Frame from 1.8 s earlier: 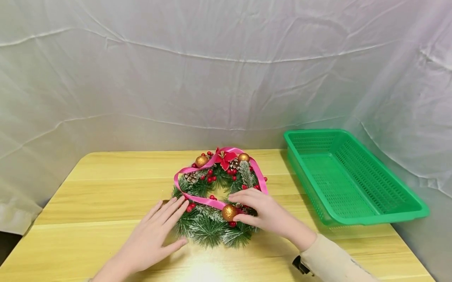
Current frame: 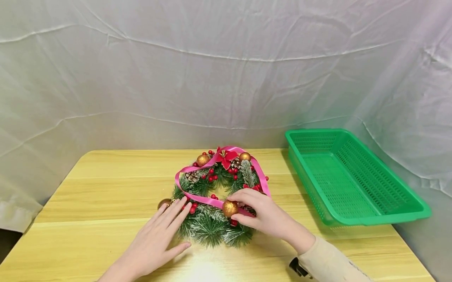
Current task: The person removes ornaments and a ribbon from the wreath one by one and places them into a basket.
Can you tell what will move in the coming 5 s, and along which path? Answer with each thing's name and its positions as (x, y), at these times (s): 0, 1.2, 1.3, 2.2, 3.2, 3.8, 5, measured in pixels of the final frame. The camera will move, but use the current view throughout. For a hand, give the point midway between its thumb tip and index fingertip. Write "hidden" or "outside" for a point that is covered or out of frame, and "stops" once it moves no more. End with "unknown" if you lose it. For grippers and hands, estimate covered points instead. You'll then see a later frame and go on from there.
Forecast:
glittery gold ball ornament: (230, 208) (236, 203) (236, 203) (241, 197) (266, 192) (290, 183) (322, 176)
right hand: (231, 209) (235, 204) (236, 204) (241, 199) (268, 192) (291, 183) (324, 176)

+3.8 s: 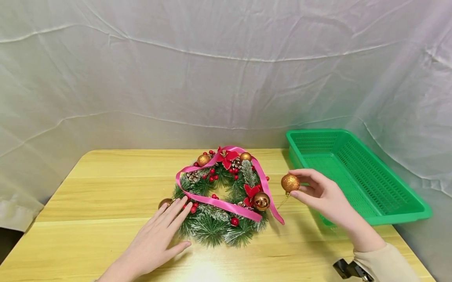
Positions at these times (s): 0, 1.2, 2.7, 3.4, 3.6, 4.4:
glittery gold ball ornament: (290, 183) (322, 176) (349, 180) (346, 185) (346, 185) (317, 182)
right hand: (292, 183) (324, 176) (350, 179) (349, 185) (349, 185) (345, 183)

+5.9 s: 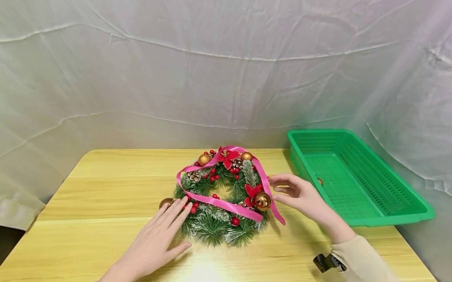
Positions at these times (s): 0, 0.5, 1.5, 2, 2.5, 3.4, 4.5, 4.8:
shiny bronze ball ornament: (262, 202) (262, 202) (262, 203) (262, 204) (263, 201) (266, 192) (274, 186) (277, 185)
right hand: (274, 188) (265, 195) (260, 202) (259, 203) (262, 199) (266, 190) (275, 183) (279, 182)

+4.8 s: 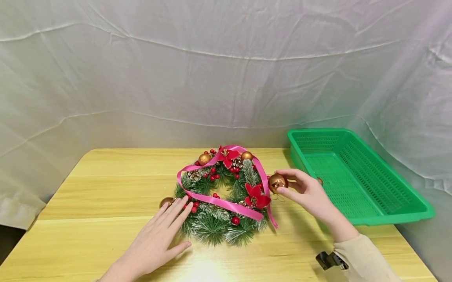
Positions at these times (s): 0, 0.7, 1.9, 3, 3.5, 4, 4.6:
shiny bronze ball ornament: (278, 184) (288, 183) (319, 174) (337, 176) (337, 182) (338, 183) (329, 198)
right hand: (279, 181) (289, 180) (321, 171) (339, 172) (339, 178) stops

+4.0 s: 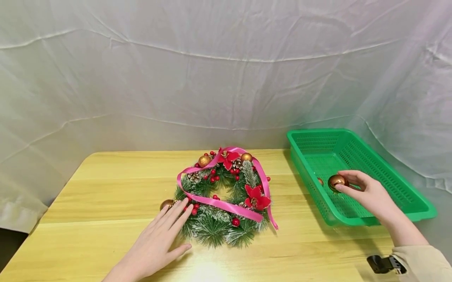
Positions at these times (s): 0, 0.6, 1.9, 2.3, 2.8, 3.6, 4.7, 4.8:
shiny bronze ball ornament: (338, 183) (329, 198) stops
matte gold ball ornament: (246, 158) (246, 158) (246, 158) (246, 158) (246, 158) (246, 157) (251, 149) (253, 148)
right hand: (339, 180) (338, 179) (272, 154) (253, 152) (246, 152) (246, 155) (251, 148) (252, 147)

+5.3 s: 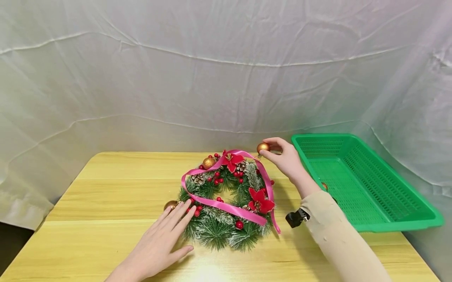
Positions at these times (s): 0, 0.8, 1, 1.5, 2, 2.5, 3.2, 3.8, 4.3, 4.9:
matte gold ball ornament: (263, 149) (276, 153) (279, 156) (293, 161) (310, 163) (327, 161) (355, 175) (354, 185) (342, 214) (342, 214)
right hand: (263, 147) (276, 150) (279, 153) (292, 158) (309, 159) (326, 157) (355, 171) (353, 181) (352, 183) (347, 181)

